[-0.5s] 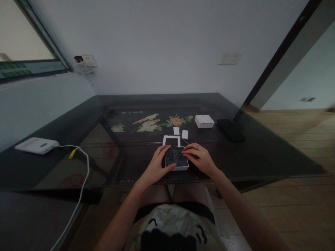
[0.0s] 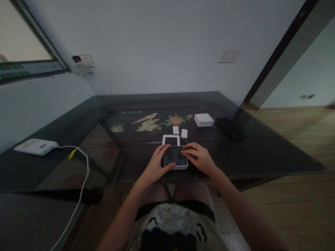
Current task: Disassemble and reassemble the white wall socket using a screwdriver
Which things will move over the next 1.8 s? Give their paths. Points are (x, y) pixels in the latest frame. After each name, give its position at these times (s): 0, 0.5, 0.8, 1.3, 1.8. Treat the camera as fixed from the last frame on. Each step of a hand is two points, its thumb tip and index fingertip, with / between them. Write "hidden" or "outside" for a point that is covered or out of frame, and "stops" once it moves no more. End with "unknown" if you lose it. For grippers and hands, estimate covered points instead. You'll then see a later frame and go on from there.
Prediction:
black and yellow screwdriver: (185, 141) (185, 141) (185, 141) (185, 141) (199, 148)
right hand: (184, 154)/(181, 154) (184, 155)/(181, 155) (184, 154)/(183, 155) (191, 148)/(186, 147) (202, 151)/(203, 149)

